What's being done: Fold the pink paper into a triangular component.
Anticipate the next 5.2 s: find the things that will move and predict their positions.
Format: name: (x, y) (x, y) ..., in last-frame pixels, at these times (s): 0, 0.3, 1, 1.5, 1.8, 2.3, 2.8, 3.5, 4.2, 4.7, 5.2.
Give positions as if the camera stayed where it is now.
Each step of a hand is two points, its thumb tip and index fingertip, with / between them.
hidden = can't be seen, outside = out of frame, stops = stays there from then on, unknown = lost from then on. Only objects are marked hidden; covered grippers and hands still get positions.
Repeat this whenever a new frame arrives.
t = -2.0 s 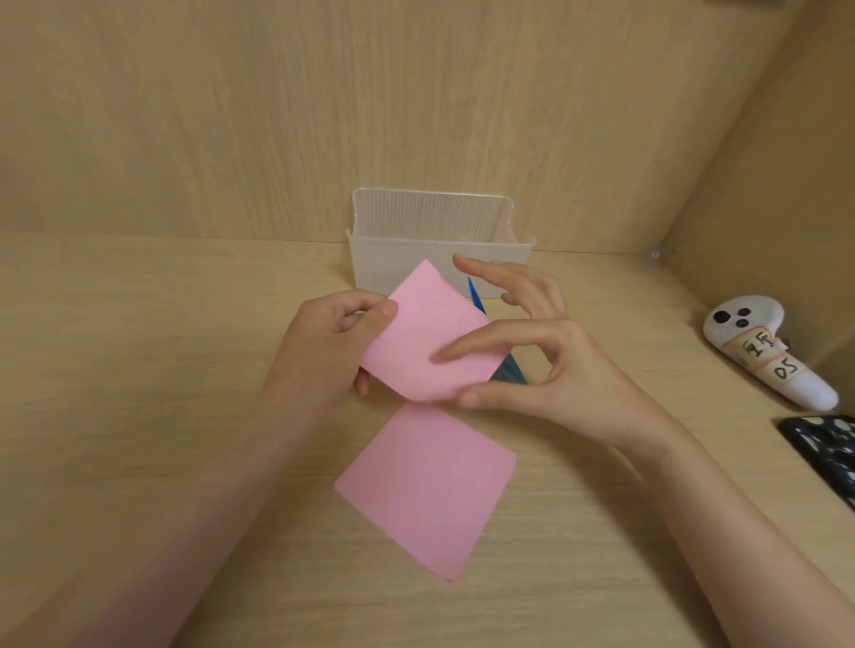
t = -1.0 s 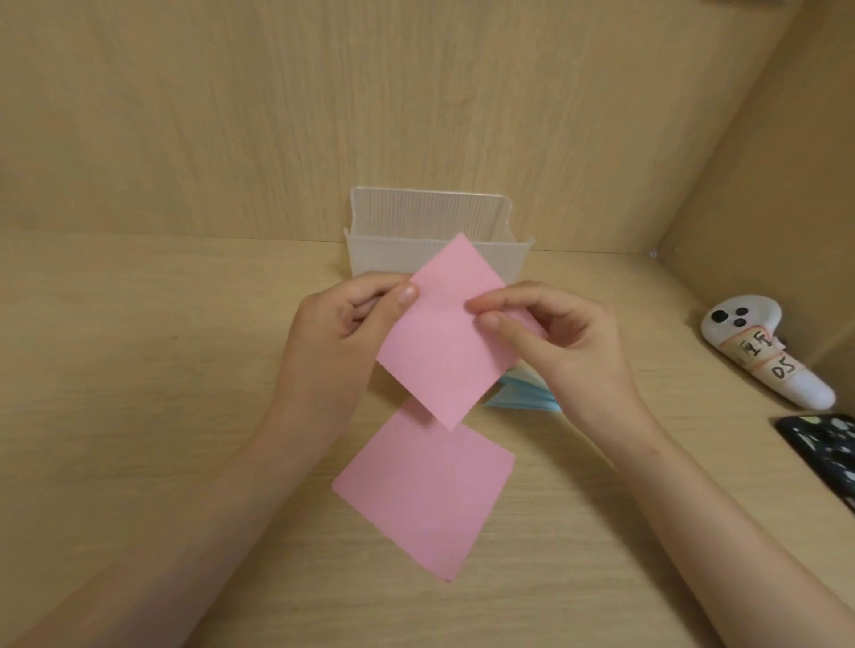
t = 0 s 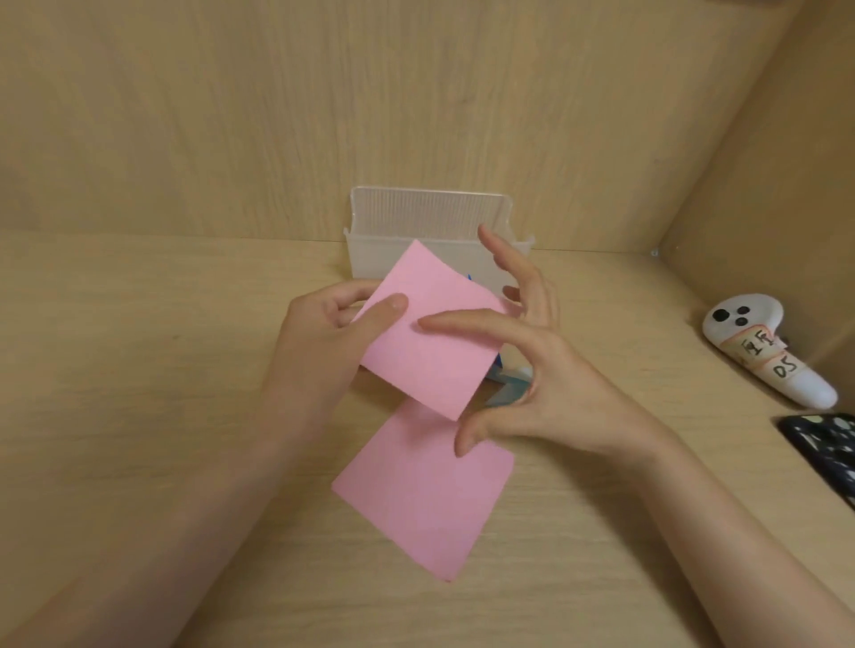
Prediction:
pink paper sheet: (430, 330) (444, 317) (446, 347) (453, 353) (452, 353) (444, 363) (444, 363) (446, 363) (446, 364) (442, 336) (457, 318)
left hand: (404, 300)/(414, 291) (411, 306)/(433, 307) (441, 321)/(445, 302) (442, 326)/(453, 309) (443, 325)/(451, 308) (441, 316)/(447, 305) (439, 315)/(450, 304) (445, 328)/(454, 312) (444, 327)/(449, 307) (428, 303)/(428, 284) (425, 299)/(423, 280)
right hand: (443, 446)/(421, 332) (454, 352)/(446, 348) (462, 340)/(470, 327) (475, 322)/(476, 330) (476, 318)/(477, 330) (463, 329)/(471, 339) (466, 327)/(473, 338) (464, 327)/(472, 338) (465, 326)/(473, 337) (479, 309)/(473, 314) (446, 336)/(439, 334)

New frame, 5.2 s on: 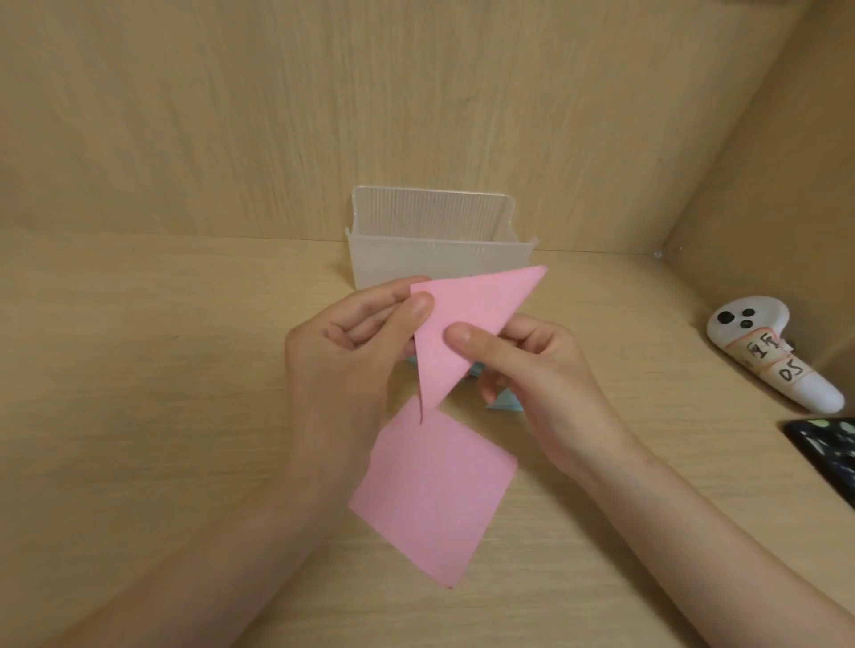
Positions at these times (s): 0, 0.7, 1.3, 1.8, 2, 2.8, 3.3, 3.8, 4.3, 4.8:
pink paper sheet: (460, 321) (450, 309) (439, 334) (427, 353) (423, 357) (394, 334) (379, 322) (428, 359) (431, 370) (420, 381)
left hand: (428, 300)/(426, 281) (411, 296)/(410, 285) (443, 322)/(435, 314) (465, 332)/(460, 345) (455, 331)/(451, 351) (415, 288)/(404, 324) (394, 272)/(383, 307) (455, 325)/(459, 334) (456, 331)/(455, 339) (417, 296)/(422, 304)
right hand: (448, 338)/(441, 336) (468, 320)/(465, 349) (455, 332)/(457, 361) (444, 353)/(449, 374) (437, 357)/(442, 377) (434, 375)/(457, 404) (452, 415)/(445, 432) (448, 356)/(449, 366) (448, 362)/(453, 370) (441, 371)/(447, 379)

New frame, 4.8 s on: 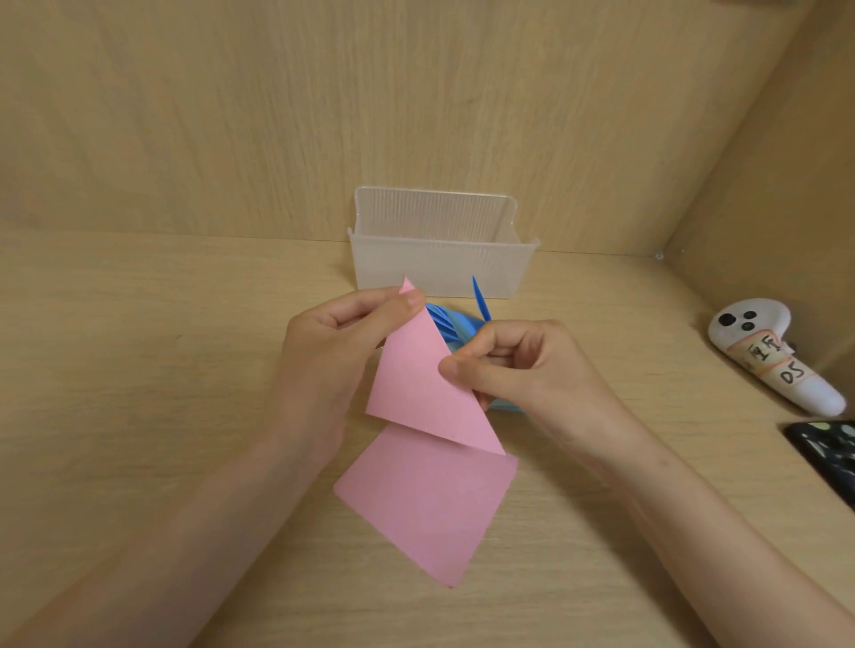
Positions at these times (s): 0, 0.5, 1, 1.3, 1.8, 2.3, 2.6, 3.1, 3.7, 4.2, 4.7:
pink paper sheet: (422, 381) (414, 388) (439, 341) (433, 335) (446, 315) (437, 336) (444, 337) (438, 344) (442, 354) (446, 351) (449, 350)
left hand: (419, 296)/(424, 305) (361, 257)/(367, 260) (434, 321)/(442, 320) (430, 312)/(439, 302) (450, 321)/(463, 311) (417, 294)/(439, 282) (426, 302)/(448, 288) (440, 309)/(447, 287) (430, 297)/(439, 285) (421, 294)/(436, 286) (419, 293)/(436, 288)
right hand: (443, 371)/(448, 379) (434, 381)/(448, 392) (469, 325)/(459, 335) (464, 349)/(447, 317) (477, 335)/(477, 338) (466, 345)/(469, 343) (469, 343)/(475, 328) (466, 342)/(469, 334) (464, 337)/(467, 345) (466, 329)/(467, 339) (466, 332)/(464, 339)

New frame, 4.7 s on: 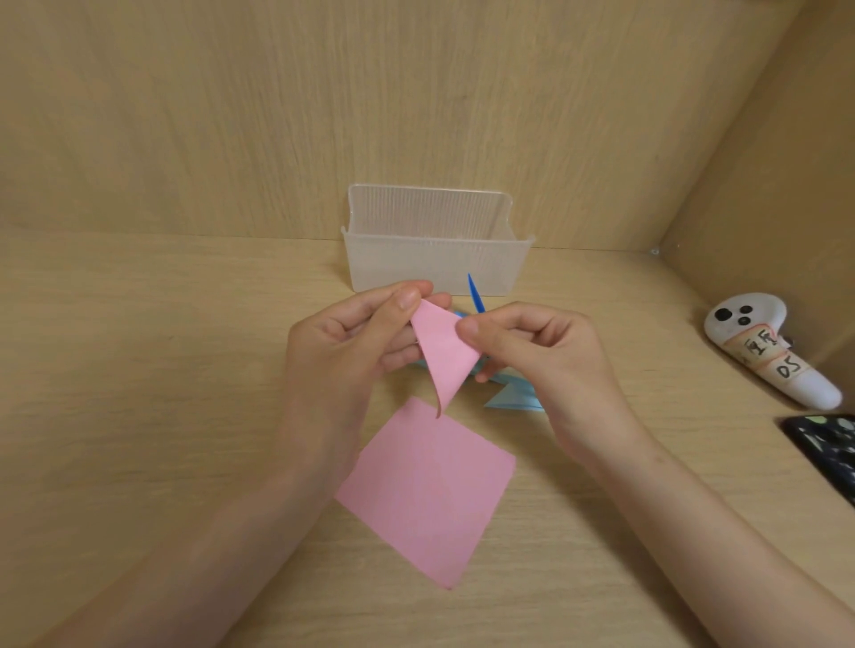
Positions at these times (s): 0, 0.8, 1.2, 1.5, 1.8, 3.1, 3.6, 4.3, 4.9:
pink paper sheet: (445, 349) (448, 341) (444, 336) (451, 348) (447, 362) (413, 346) (416, 346) (411, 339) (443, 370)
left hand: (414, 291)/(431, 286) (435, 308)/(428, 291) (424, 302)/(418, 279) (426, 313)/(436, 282) (443, 325)/(446, 329) (410, 287)/(411, 297) (409, 290)/(411, 304) (402, 288)/(407, 298) (444, 317)/(448, 323)
right hand: (462, 330)/(460, 337) (474, 327)/(466, 330) (476, 319)/(462, 325) (471, 325)/(469, 332) (461, 337)/(455, 339) (444, 362)/(445, 376) (450, 354)/(456, 374) (451, 346)/(464, 370) (450, 338)/(451, 347)

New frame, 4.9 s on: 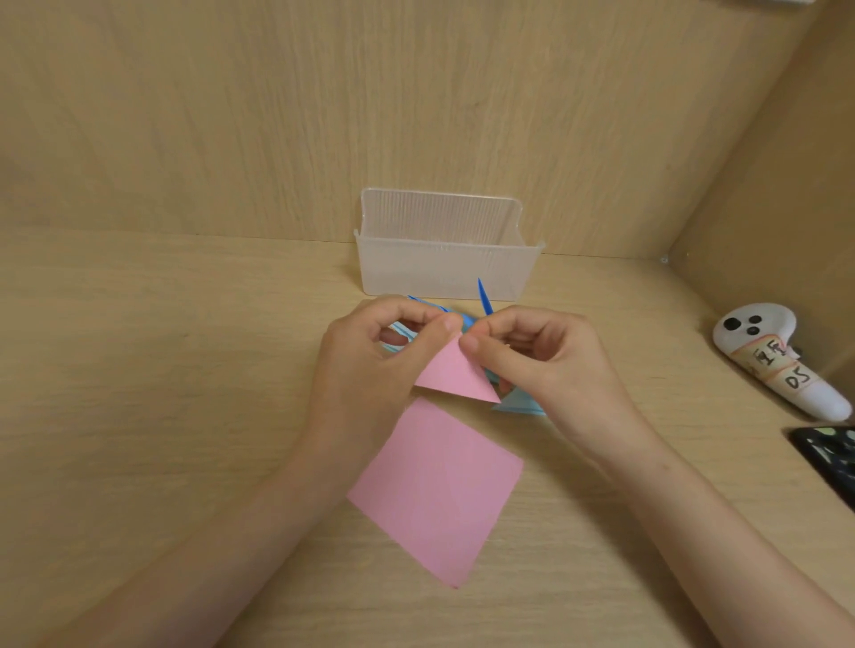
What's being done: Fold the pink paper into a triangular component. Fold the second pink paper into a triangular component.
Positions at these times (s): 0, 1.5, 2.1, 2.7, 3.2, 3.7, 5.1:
pink paper sheet: (454, 371) (470, 373) (487, 338) (527, 340) (533, 373) stops
pink paper sheet: (434, 490) (434, 490) (434, 490) (434, 490) (433, 491) (438, 474) (434, 328)
left hand: (454, 320)/(458, 326) (462, 327)/(464, 331) (458, 327)/(457, 325) (460, 454)/(442, 381) (455, 459)/(447, 407) (453, 419)/(446, 396) (408, 297)/(424, 318)
right hand: (461, 341)/(461, 350) (472, 348)/(475, 342) (498, 312)/(504, 319) (536, 320)/(525, 317) (539, 317)/(526, 326) (510, 304)/(497, 315) (455, 381)/(444, 360)

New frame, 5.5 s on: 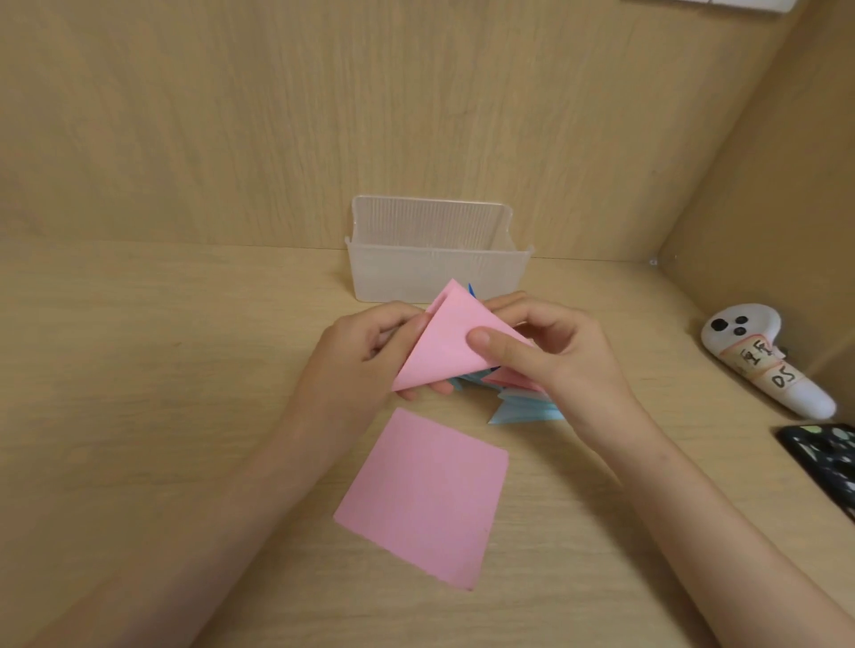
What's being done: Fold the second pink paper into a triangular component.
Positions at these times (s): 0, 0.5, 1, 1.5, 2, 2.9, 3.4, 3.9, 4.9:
pink paper sheet: (452, 342) (443, 360) (445, 363) (445, 364) (444, 342) (451, 321) (449, 335) (444, 327) (422, 360)
left hand: (425, 316)/(452, 330) (443, 329)/(447, 307) (444, 329)/(441, 311) (444, 329)/(442, 313) (428, 309)/(425, 299) (418, 303)/(419, 293) (443, 334)/(443, 320) (435, 323)/(436, 319) (454, 345)/(454, 352)
right hand: (472, 342)/(477, 349) (462, 356)/(467, 361) (469, 335)/(473, 343) (471, 335)/(473, 341) (466, 325)/(470, 319) (461, 332)/(455, 344) (458, 342)/(464, 354) (463, 336)/(463, 349) (440, 363)/(447, 373)

